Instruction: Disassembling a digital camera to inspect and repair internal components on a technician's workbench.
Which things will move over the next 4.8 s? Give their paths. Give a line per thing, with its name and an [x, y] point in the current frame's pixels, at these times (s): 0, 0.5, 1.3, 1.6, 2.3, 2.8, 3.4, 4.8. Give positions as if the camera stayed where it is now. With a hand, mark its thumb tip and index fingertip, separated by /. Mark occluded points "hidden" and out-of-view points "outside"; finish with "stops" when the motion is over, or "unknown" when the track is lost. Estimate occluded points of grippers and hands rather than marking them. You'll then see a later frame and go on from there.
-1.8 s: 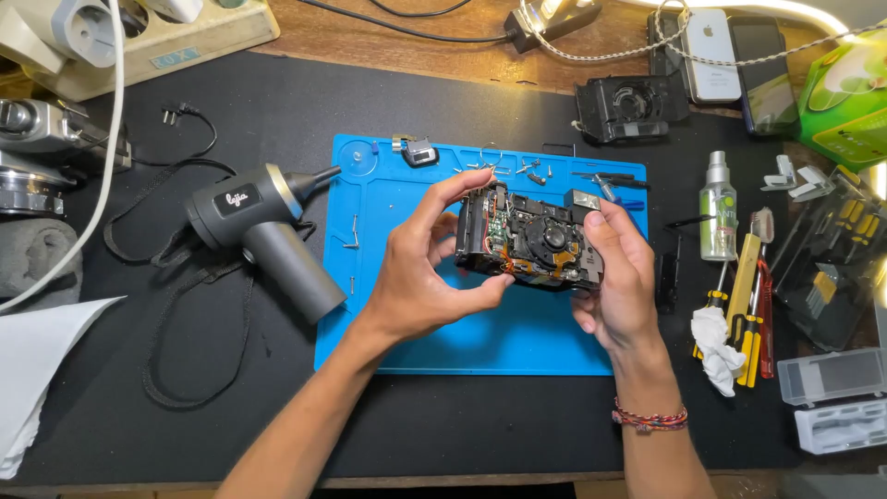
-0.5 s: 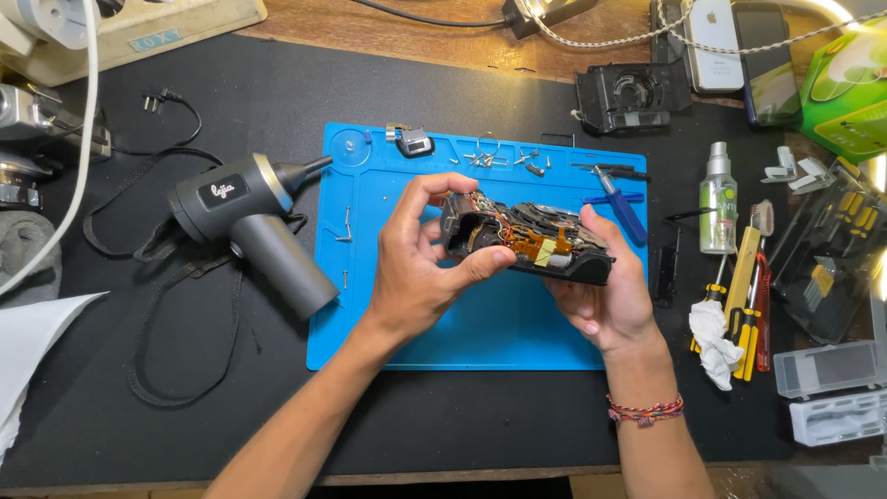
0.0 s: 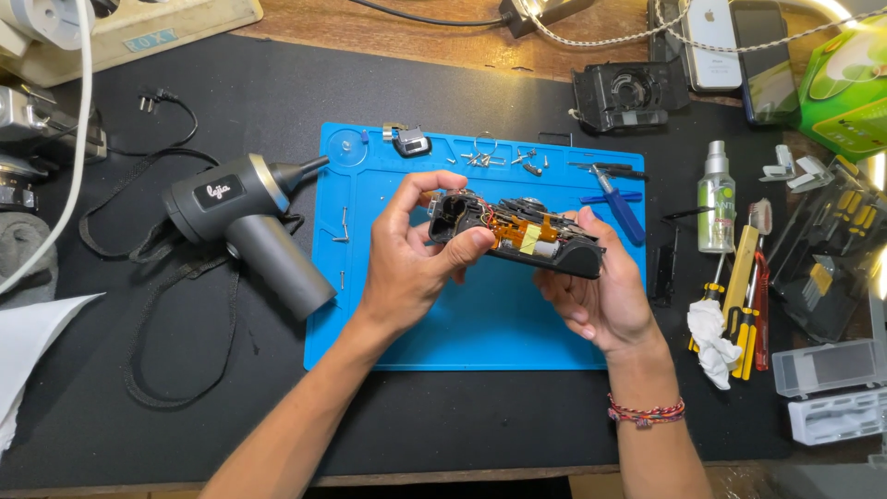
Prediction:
left hand: [490, 230]/[465, 185] [482, 215]/[455, 186] [509, 266]/[451, 203] [512, 263]/[455, 196] [515, 269]/[464, 201] [504, 265]/[459, 196] [506, 277]/[465, 196] [513, 269]/[464, 214]
right hand: [592, 207]/[535, 241] [603, 217]/[536, 207] [583, 239]/[531, 214] [599, 226]/[539, 211] [607, 222]/[541, 209] [594, 232]/[539, 209] [598, 258]/[551, 200] [579, 232]/[540, 217]

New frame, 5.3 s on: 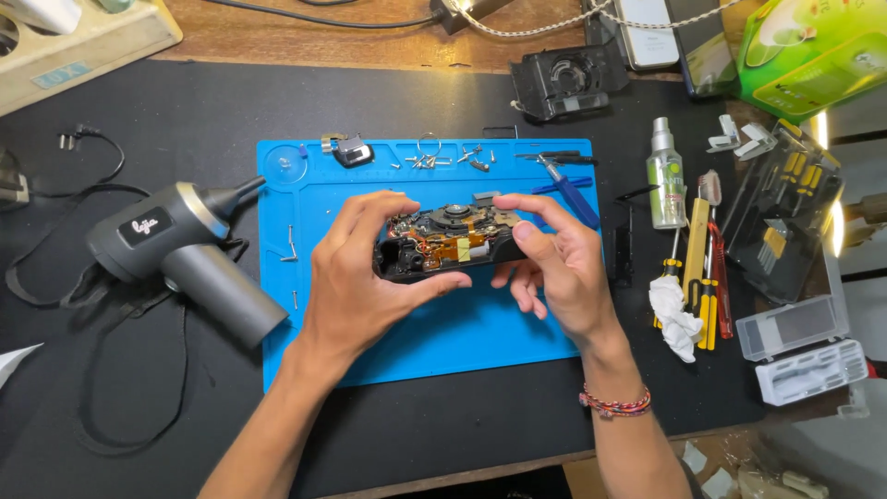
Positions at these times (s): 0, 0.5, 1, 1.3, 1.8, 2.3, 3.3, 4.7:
partly disassembled black camera: [452, 240] [461, 247] [469, 233] [476, 229] [480, 225] [480, 224] [475, 233] [479, 238]
dark metal tweezers: hidden hidden hidden [578, 238] [593, 232] [582, 237] [553, 249] [567, 274]
left hand: [466, 281]/[413, 205] [458, 268]/[430, 221] [453, 250]/[450, 221] [449, 246]/[456, 209] [461, 248]/[467, 212] [461, 249]/[466, 211] [469, 267]/[453, 232] [477, 271]/[464, 245]
right hand: [517, 226]/[492, 204] [512, 233]/[506, 211] [582, 197]/[573, 186] [602, 197]/[593, 180] [587, 223]/[589, 216] [584, 217]/[587, 220] [529, 229]/[532, 231] [538, 249]/[536, 249]

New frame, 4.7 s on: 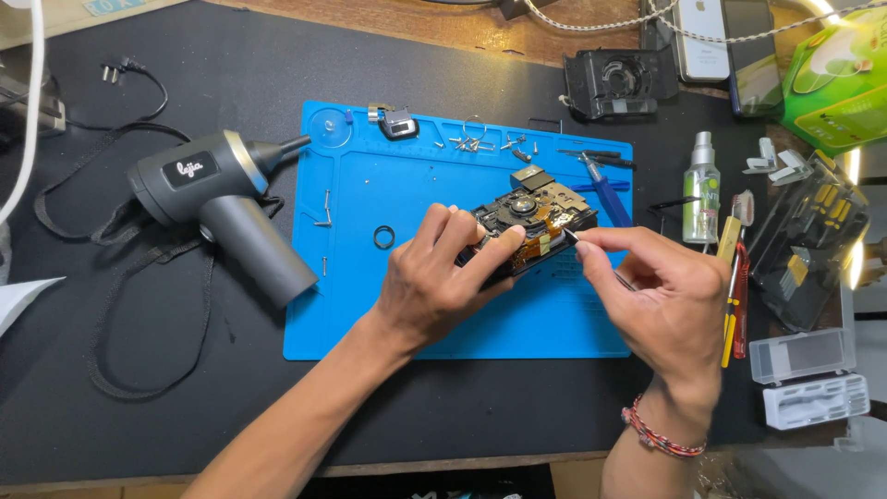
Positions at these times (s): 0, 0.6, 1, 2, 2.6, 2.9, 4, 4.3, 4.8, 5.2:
partly disassembled black camera: [527, 226] [529, 227] [530, 222] [528, 223] [526, 221] [524, 221] [526, 219] [539, 229] [550, 246] [570, 264]
dark metal tweezers: [614, 272] [614, 270] [603, 256] [612, 258] [605, 254] [607, 258] [605, 249] [614, 238] [614, 261] [614, 261]
left hand: [518, 260]/[512, 231] [518, 259]/[510, 227] [523, 254]/[511, 222] [516, 254]/[509, 227] [518, 250]/[505, 217] [519, 253]/[506, 217] [527, 244]/[504, 225] [532, 250]/[521, 235] [540, 272]/[533, 249] [560, 309]/[559, 290]
right hand: [585, 244]/[584, 244] [585, 242]/[581, 241] [592, 230]/[578, 228] [587, 236]/[579, 234] [588, 230]/[578, 231] [588, 227]/[581, 231] [587, 224]/[588, 220] [617, 223]/[636, 214] [707, 249]/[710, 245] [706, 307]/[711, 303]

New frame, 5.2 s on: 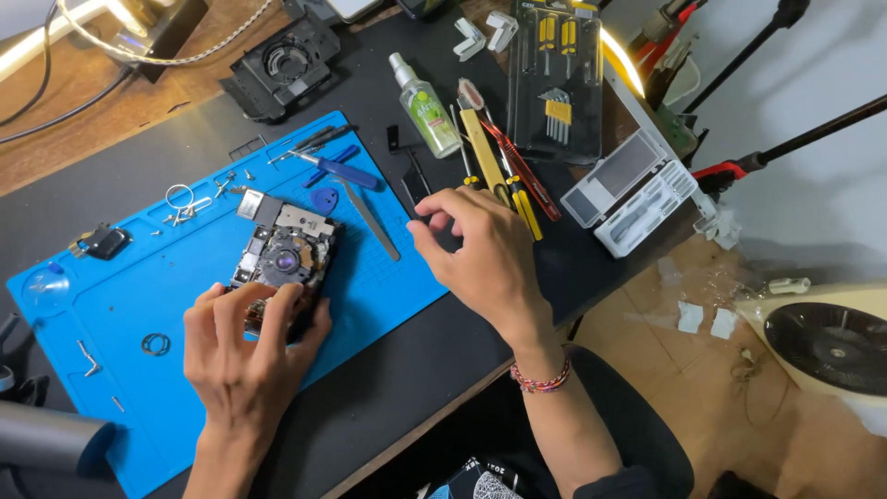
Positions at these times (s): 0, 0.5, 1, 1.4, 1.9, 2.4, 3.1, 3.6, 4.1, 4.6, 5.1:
partly disassembled black camera: [284, 263] [295, 267] [295, 267] [295, 267] [282, 260] [214, 262] [194, 249] [192, 260] [211, 267] [198, 272] [195, 272]
long yellow and black screwdriver: [517, 191] [522, 195] [568, 195] [503, 219] [437, 189] [390, 163] [380, 172] [384, 196] [382, 234] [273, 246] [247, 194]
left hand: [323, 299]/[289, 291] [514, 261]/[525, 241] [508, 223]/[535, 188] [420, 245]/[418, 231] [303, 310]/[241, 241] [220, 295]/[171, 235] [161, 273]/[167, 233] [178, 280]/[156, 243] [207, 291]/[165, 250] [197, 293]/[152, 256] [193, 294]/[151, 260]
right hand: [412, 222]/[417, 215] [536, 212]/[546, 205] [582, 202]/[599, 183] [478, 235]/[478, 212] [379, 201]/[368, 213] [324, 174]/[319, 178] [302, 182]/[321, 170] [300, 205]/[320, 197] [294, 250]/[314, 232] [98, 320]/[210, 278] [69, 209]/[180, 236]

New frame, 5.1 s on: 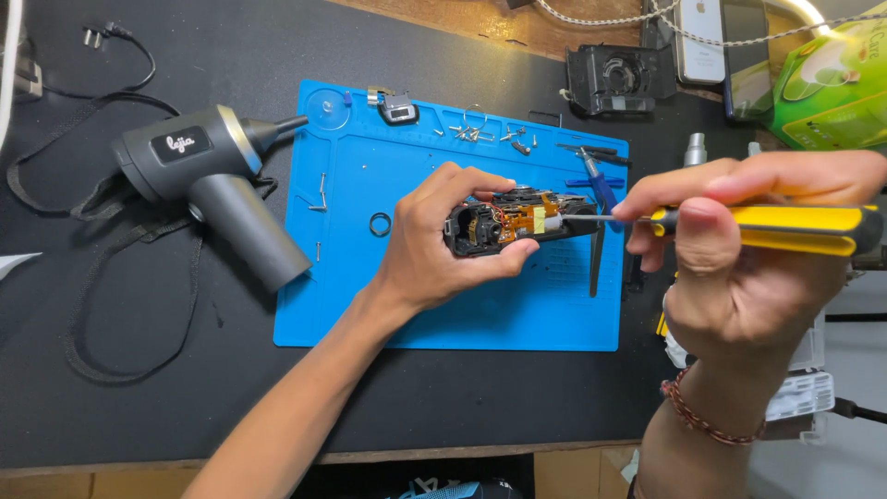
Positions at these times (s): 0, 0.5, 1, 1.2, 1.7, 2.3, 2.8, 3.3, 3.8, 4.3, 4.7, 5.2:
partly disassembled black camera: [521, 222] [524, 226] [528, 227] [528, 225] [529, 224] [535, 224] [534, 226] [533, 224] [532, 224] [533, 222] [537, 224] [539, 224]
long yellow and black screwdriver: [693, 222] [728, 208] [743, 209] [722, 246] [709, 226] [731, 182] [740, 230] [736, 238] [734, 241] [718, 252] [744, 224] [737, 211]
right hand: [694, 176]/[659, 228] [744, 174]/[716, 208] [775, 178]/[777, 186] [733, 216]/[769, 225] [714, 201]/[695, 199] [757, 151]/[747, 157] [759, 197]/[789, 202] [767, 207]/[783, 227] [746, 212]/[781, 235] [727, 229]/[688, 237] [779, 200]/[771, 202] [776, 189]/[756, 194]

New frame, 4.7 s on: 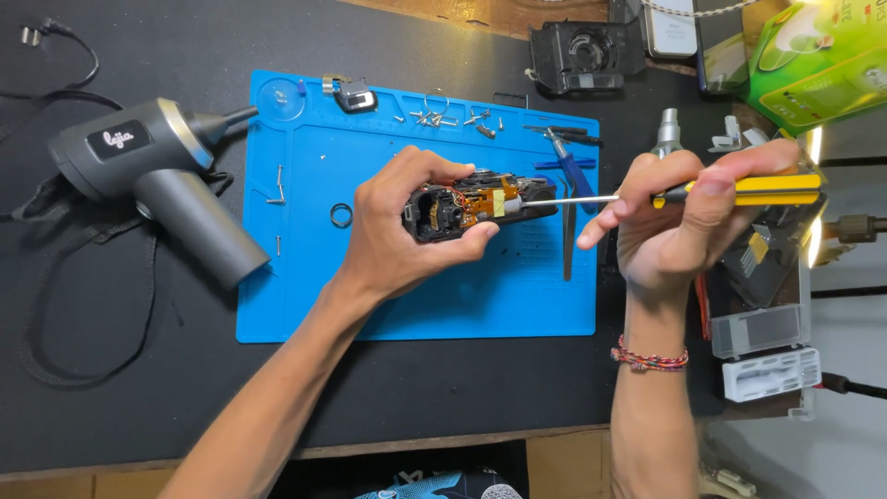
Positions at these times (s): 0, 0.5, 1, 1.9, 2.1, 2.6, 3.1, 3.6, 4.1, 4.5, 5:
long yellow and black screwdriver: [686, 194] [684, 182] [679, 178] [657, 218] [681, 182] [669, 171] [657, 170] [713, 196] [727, 220] [708, 237] [697, 214]
right hand: [717, 165]/[713, 169] [720, 156]/[704, 163] [714, 151]/[696, 154] [668, 192]/[694, 198] [707, 144]/[709, 160] [696, 143]/[676, 158] [689, 142]/[668, 156] [749, 168]/[742, 177] [758, 209]/[764, 212] [742, 242]/[743, 229] [717, 195]/[728, 200]

